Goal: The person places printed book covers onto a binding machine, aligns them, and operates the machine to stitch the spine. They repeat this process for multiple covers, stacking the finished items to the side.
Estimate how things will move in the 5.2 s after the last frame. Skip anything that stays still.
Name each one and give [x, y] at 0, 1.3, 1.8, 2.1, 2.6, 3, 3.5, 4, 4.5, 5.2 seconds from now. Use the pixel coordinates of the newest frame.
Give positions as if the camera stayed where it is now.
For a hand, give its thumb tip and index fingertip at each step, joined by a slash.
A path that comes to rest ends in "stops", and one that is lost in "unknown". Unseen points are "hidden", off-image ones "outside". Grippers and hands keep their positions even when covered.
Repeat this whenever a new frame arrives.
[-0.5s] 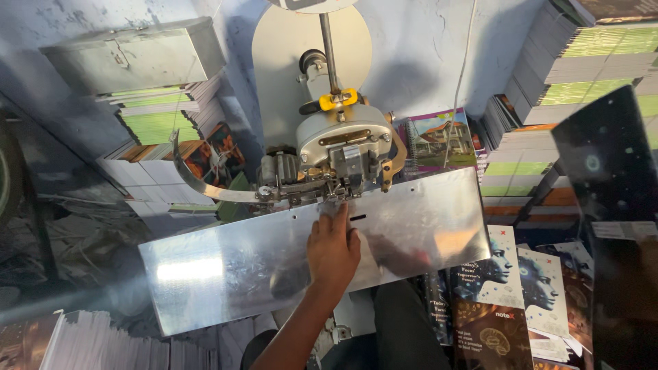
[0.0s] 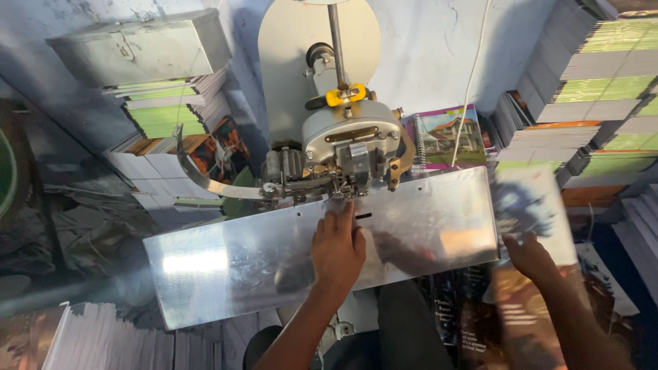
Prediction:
printed book cover with pages: [533, 262] [444, 299] stops
printed book cover with pages: [26, 341] [26, 341] [26, 341] [26, 341] [26, 341] [26, 341] outside outside outside [57, 362]
left hand: [360, 231]/[349, 202] [342, 255]/[339, 230] [264, 291]/[255, 266] [170, 311]/[148, 289] outside outside outside outside outside/[148, 356] [169, 278]/[134, 245]
right hand: [505, 235]/[528, 232] [378, 225]/[382, 198] [320, 251]/[310, 230] [314, 253]/[301, 231] [312, 252]/[302, 230] [302, 260]/[297, 235] [219, 326]/[206, 311] [146, 349]/[152, 355] [168, 341]/[163, 330] [242, 286]/[235, 273]

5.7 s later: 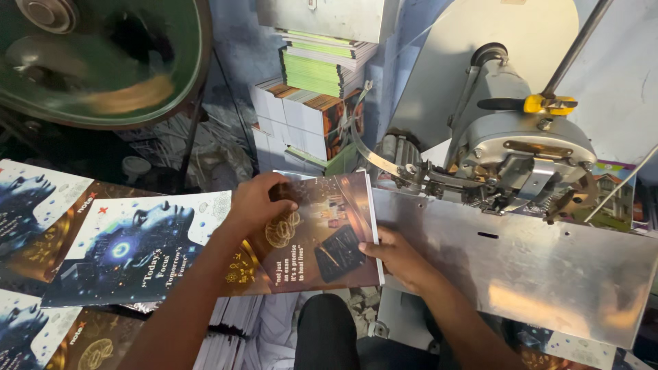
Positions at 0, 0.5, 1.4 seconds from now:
printed book cover with pages: [221, 245] [218, 246] [237, 248]
left hand: [294, 207]/[285, 181] [289, 204]/[276, 186] [192, 207]/[171, 206]
right hand: [361, 247]/[354, 238] [367, 261]/[360, 251] [380, 270]/[371, 265]

